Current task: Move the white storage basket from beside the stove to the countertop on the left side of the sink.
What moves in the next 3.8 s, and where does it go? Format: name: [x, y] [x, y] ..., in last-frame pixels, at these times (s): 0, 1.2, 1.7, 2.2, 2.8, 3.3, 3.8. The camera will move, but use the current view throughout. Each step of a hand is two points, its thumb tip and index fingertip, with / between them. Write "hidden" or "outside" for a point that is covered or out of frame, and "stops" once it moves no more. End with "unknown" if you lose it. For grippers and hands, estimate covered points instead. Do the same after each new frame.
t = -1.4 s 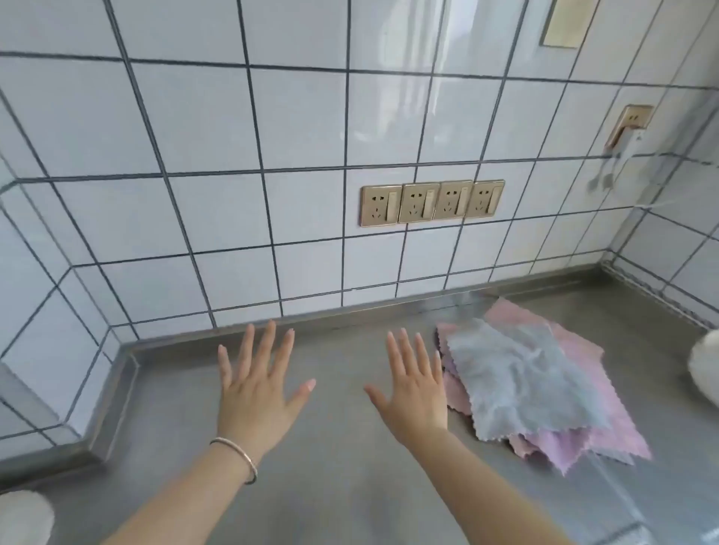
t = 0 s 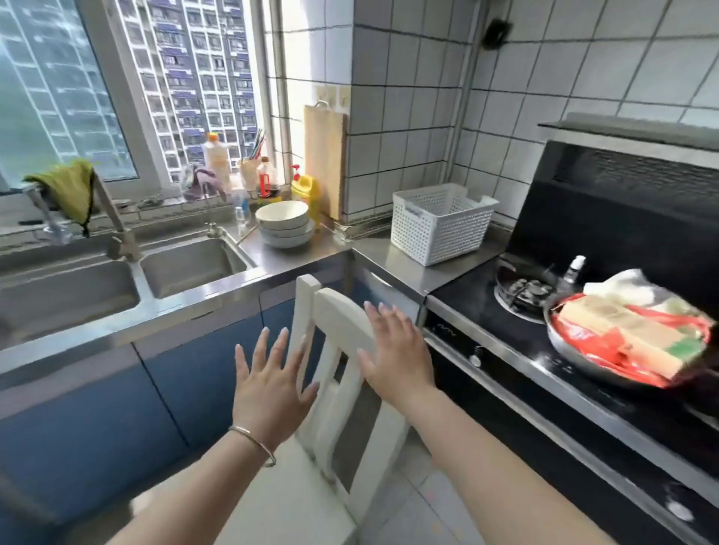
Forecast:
white perforated storage basket: [442, 222] [442, 222] [447, 226] [445, 233] [398, 210] [289, 208] [64, 425]
left hand: [324, 371]/[308, 326] [437, 197]/[425, 187] [414, 201]/[395, 202] [412, 204]/[422, 208] [360, 182]/[369, 184] [225, 182]/[246, 186] outside
right hand: [358, 343]/[369, 296] [479, 193]/[480, 185] [481, 187]/[483, 186] [482, 196]/[485, 200] [440, 166]/[442, 177] [351, 152]/[361, 153] [162, 265]/[175, 273]

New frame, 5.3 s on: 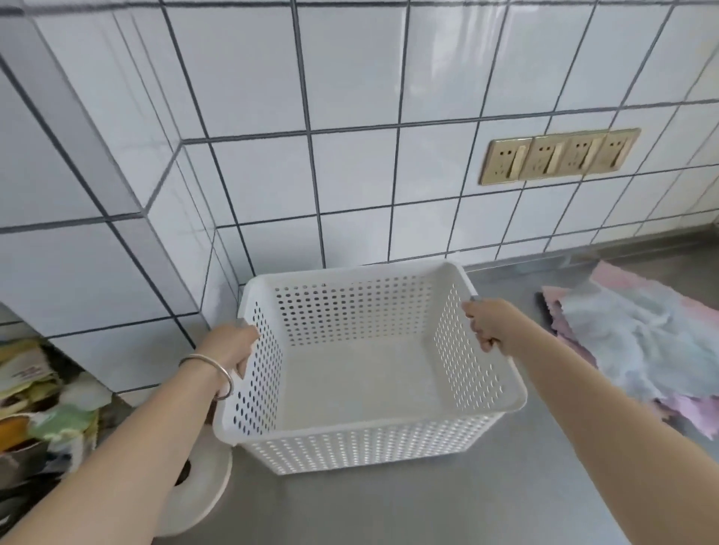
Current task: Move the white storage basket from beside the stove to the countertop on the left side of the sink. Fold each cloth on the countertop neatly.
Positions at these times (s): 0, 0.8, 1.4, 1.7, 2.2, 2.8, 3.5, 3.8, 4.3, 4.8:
white perforated storage basket: [365, 371] [344, 324] [321, 320] stops
purple and grey cloth: [646, 335] [646, 335] [646, 335] [646, 335] [638, 330] [650, 283] [559, 295] [532, 372] [570, 433] [535, 425]
left hand: [243, 340]/[248, 349] [233, 304]/[240, 303] [550, 308]/[549, 304] [605, 401]/[600, 381] [624, 408]/[623, 370] [660, 258]/[635, 267] [526, 302]/[563, 293] [491, 428]/[500, 417] [504, 484]/[516, 492] [452, 412]/[453, 424]
right hand: [468, 309]/[466, 317] [419, 266]/[418, 278] [555, 378]/[547, 363] [641, 401]/[627, 383] [665, 390]/[639, 379] outside/[704, 271] [652, 288]/[625, 281] [621, 396]/[594, 395] [637, 434]/[662, 436] [576, 374]/[575, 381]

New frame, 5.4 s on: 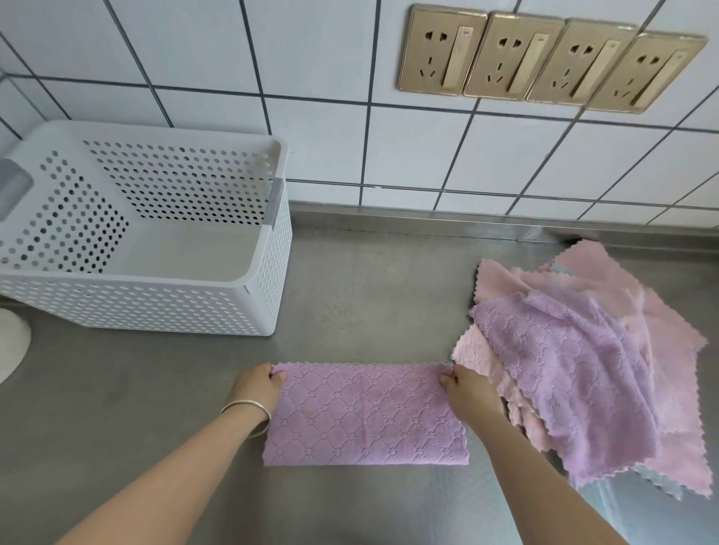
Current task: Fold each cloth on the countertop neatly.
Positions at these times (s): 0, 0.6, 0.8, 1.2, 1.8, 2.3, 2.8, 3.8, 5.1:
purple and grey cloth: [366, 414] [366, 414] [370, 412] [361, 410] [322, 416] [310, 413] [308, 412] [329, 372] [336, 281]
left hand: [276, 368]/[269, 374] [282, 369]/[271, 376] [310, 386]/[297, 364] [373, 465]/[375, 413] [353, 375]/[349, 397] [287, 397]/[270, 371] [281, 394]/[269, 364] [325, 379]/[311, 355] [511, 322]/[513, 285]
right hand: [446, 373]/[447, 381] [447, 375]/[453, 377] [454, 382]/[468, 379] [452, 441]/[456, 438] [349, 456]/[346, 428] [313, 488]/[319, 402] [311, 493]/[311, 428] [335, 402]/[350, 364] [559, 335]/[556, 322]

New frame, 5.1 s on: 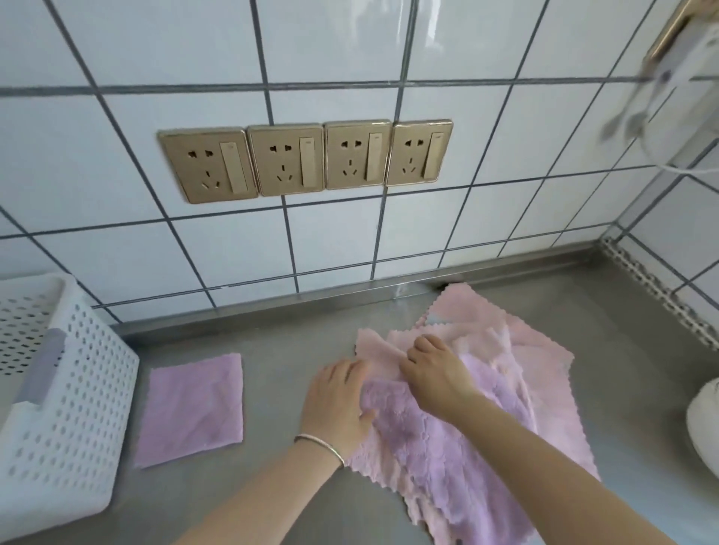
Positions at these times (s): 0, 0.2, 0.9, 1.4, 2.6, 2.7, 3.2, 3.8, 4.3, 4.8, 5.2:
purple and grey cloth: [449, 449] [456, 471] [152, 503] outside outside outside outside outside outside outside outside
left hand: [377, 409]/[373, 365] [393, 418]/[388, 393] outside/[14, 427] outside outside outside outside outside outside outside outside
right hand: [433, 403]/[425, 391] [410, 404]/[405, 407] [328, 388]/[344, 398] outside [320, 543]/[327, 540] [321, 537]/[331, 536] [320, 526]/[337, 529] outside outside outside outside

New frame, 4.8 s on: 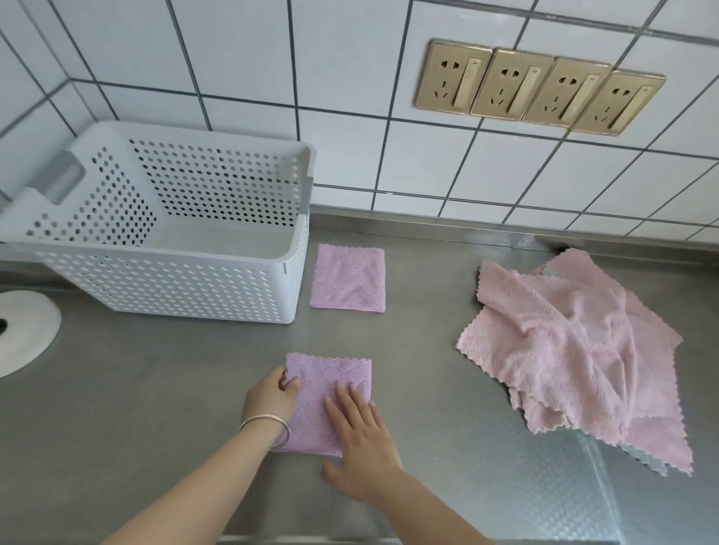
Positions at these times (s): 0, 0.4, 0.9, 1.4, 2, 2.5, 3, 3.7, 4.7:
purple and grey cloth: [326, 403] [326, 404] [334, 394] [353, 269] stops
green and pink cloth: [550, 346] [550, 346] [550, 346] [550, 346] [550, 346] [548, 343] [530, 331] [420, 298] [369, 418]
left hand: [296, 380]/[292, 391] [298, 386]/[281, 384] [305, 384]/[293, 393] [335, 272]/[330, 244] [332, 285]/[321, 265] [469, 379]/[490, 339] [522, 298]/[521, 296] [333, 287]/[368, 289] [285, 404]/[295, 406]
right hand: [318, 477]/[327, 414] [321, 451]/[333, 405] [362, 400]/[367, 402] [376, 272]/[382, 277] [426, 335]/[436, 320] [511, 364]/[502, 357] [600, 364]/[591, 348] [547, 312]/[541, 310] [452, 406]/[446, 408]

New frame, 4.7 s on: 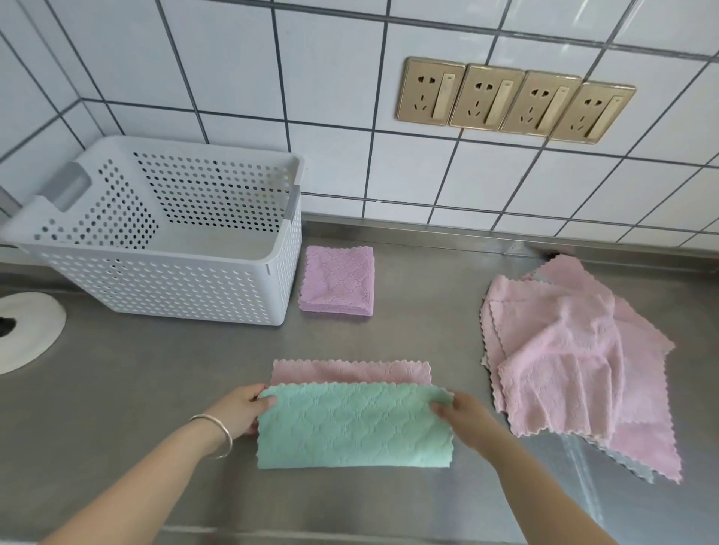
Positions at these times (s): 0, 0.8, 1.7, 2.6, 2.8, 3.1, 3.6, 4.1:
green and pink cloth: [354, 418] [352, 407] [344, 401] [325, 397] [323, 398] [321, 395] [311, 403] [314, 405]
left hand: [270, 401]/[280, 403] [276, 372]/[265, 384] [383, 434]/[390, 384] [361, 367]/[365, 366] [368, 358]/[360, 371] [323, 357]/[320, 364] [271, 374]/[270, 377] [271, 379]/[270, 377]
right hand: [433, 405]/[426, 407] [429, 369]/[430, 378] [428, 430]/[436, 426] [352, 432]/[360, 414] [351, 431]/[352, 413] [336, 462]/[338, 396] [340, 471]/[322, 402] [336, 445]/[330, 381]

